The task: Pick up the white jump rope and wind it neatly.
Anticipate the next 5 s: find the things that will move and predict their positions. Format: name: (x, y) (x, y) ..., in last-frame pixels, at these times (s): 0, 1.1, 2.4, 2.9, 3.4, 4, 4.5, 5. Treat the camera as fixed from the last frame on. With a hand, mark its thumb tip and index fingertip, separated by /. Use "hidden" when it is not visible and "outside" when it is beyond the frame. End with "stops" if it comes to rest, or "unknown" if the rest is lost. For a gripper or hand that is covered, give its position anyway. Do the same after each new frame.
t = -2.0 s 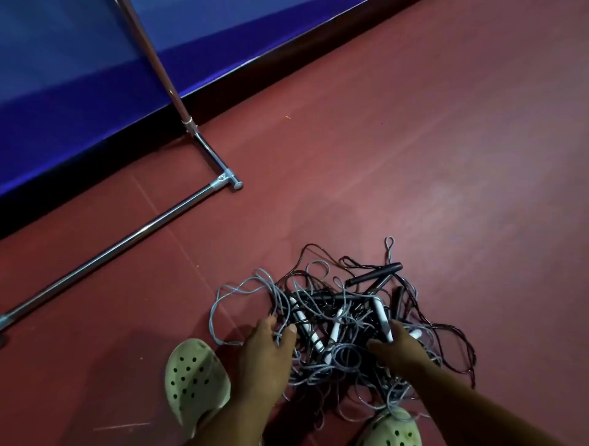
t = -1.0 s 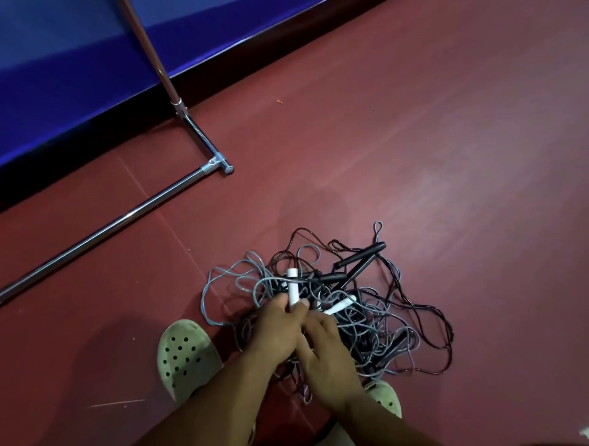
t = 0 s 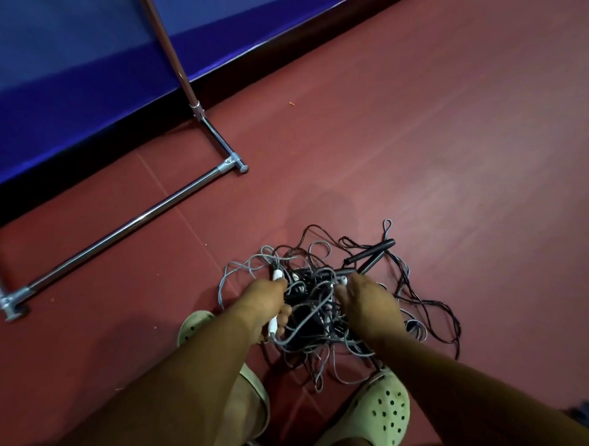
white-handled jump rope with grey cord: (278, 303) (199, 303) hidden hidden hidden outside outside hidden
left hand: (283, 279)/(289, 291) (145, 256)/(158, 256) unknown
right hand: (338, 283)/(347, 293) (251, 208)/(250, 253) unknown

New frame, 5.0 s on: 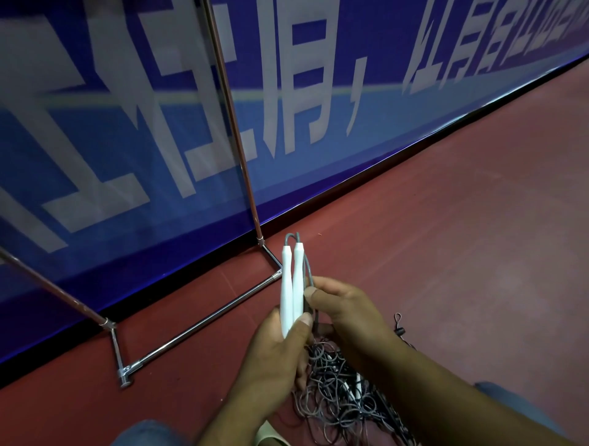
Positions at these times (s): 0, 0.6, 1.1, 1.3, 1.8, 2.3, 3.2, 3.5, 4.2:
white-handled jump rope with grey cord: (292, 290) (292, 297) (267, 281) (247, 277) (269, 291) (273, 293) (305, 375) (319, 366) (283, 306)
left hand: (306, 314)/(307, 325) (312, 319)/(314, 324) (296, 302)/(301, 308) (277, 291)/(283, 302) (295, 307)/(288, 339) (292, 328)/(278, 315) (296, 393)/(275, 382) (314, 405)/(289, 394) (306, 343)/(297, 350)
right hand: (303, 292)/(288, 292) (303, 287)/(286, 284) (293, 274)/(269, 281) (289, 293)/(279, 336) (303, 315)/(304, 314) (298, 310)/(296, 308) (280, 356)/(306, 331) (295, 343)/(316, 354) (290, 326)/(300, 334)

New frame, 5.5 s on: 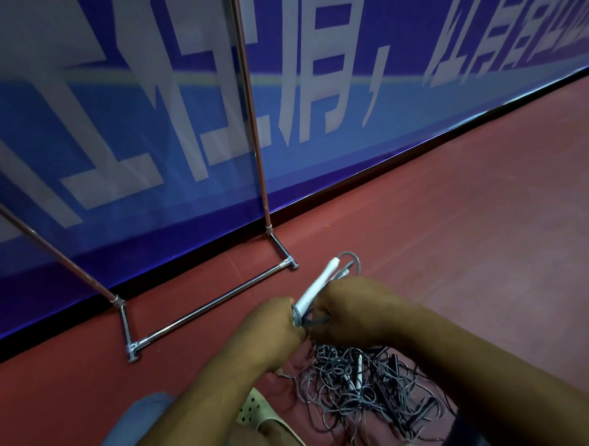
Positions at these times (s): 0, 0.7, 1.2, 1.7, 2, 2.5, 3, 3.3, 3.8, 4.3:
white-handled jump rope with grey cord: (312, 294) (323, 370) (342, 357) (314, 302) (301, 304) (305, 339) (338, 380) (337, 353) (299, 307) (307, 326)
left hand: (303, 325)/(296, 323) (313, 396)/(297, 373) (349, 395)/(334, 380) (333, 336)/(322, 317) (320, 341)/(308, 329) (304, 362)/(296, 350) (322, 411)/(299, 386) (337, 406)/(307, 394) (308, 352)/(305, 334) (313, 368)/(304, 350)
right hand: (314, 323)/(331, 320) (304, 358)/(321, 341) (309, 342)/(322, 336) (318, 330)/(320, 341) (305, 339)/(311, 350) (312, 346)/(324, 336) (319, 355)/(322, 351) (320, 343)/(319, 343) (307, 338)/(319, 355) (311, 359)/(333, 369)

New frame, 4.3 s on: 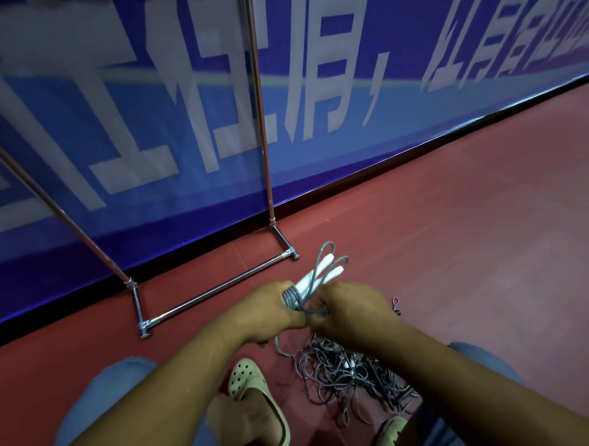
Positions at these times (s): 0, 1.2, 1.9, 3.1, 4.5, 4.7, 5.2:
white-handled jump rope with grey cord: (307, 286) (295, 323) (292, 325) (288, 296) (285, 298) (279, 298) (268, 320)
left hand: (311, 320)/(304, 306) (288, 345)/(289, 321) (298, 354)/(280, 333) (291, 318)/(291, 312) (288, 319)/(292, 306) (282, 316)/(286, 306) (270, 334)/(274, 311)
right hand: (310, 311)/(328, 317) (300, 315)/(302, 312) (286, 315)/(297, 317) (302, 325)/(308, 343) (294, 315)/(291, 345) (289, 323)/(296, 343) (280, 323)/(296, 324)

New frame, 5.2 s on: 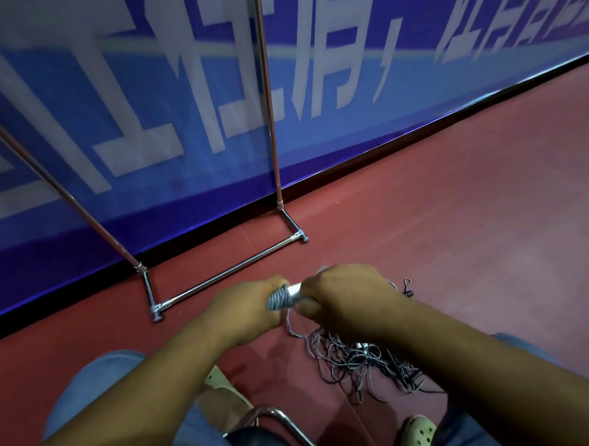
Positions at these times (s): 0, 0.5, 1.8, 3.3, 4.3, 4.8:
white-handled jump rope with grey cord: (284, 296) (303, 336) (289, 316) (275, 279) (308, 309) (291, 290)
left hand: (287, 311)/(290, 289) (313, 359)/(289, 334) (290, 295)/(278, 319) (284, 282)/(285, 273) (314, 326)/(317, 302) (299, 298)/(292, 274)
right hand: (298, 298)/(315, 299) (299, 305)/(315, 301) (303, 309)/(320, 311) (296, 318)/(310, 327) (321, 307)/(328, 316) (314, 309)/(320, 317)

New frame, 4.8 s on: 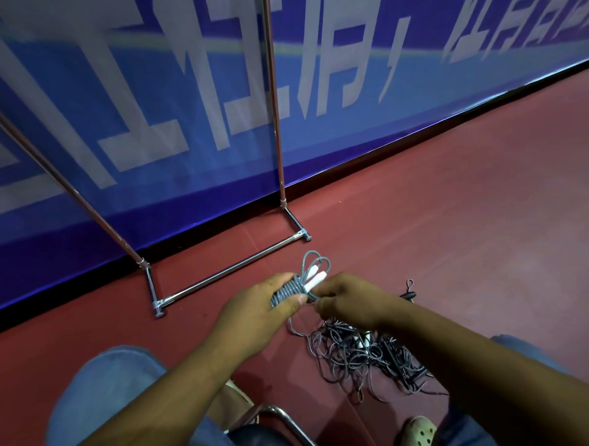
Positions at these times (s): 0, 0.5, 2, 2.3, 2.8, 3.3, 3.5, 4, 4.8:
white-handled jump rope with grey cord: (296, 288) (297, 275) (286, 278) (287, 291) (306, 312) (309, 325) (312, 316) (292, 285) (281, 278)
left hand: (304, 296)/(297, 272) (305, 284)/(297, 255) (300, 292)/(295, 268) (294, 304)/(290, 272) (331, 331)/(303, 310) (332, 342)/(284, 328) (332, 329)/(310, 328) (305, 277)/(307, 276) (294, 268)/(289, 261)
right hand: (319, 308)/(325, 316) (312, 298)/(313, 301) (303, 311)/(320, 325) (307, 324)/(324, 327) (310, 299)/(325, 297) (312, 301)/(321, 306) (314, 295)/(318, 307) (311, 304)/(311, 320) (315, 283)/(306, 280)

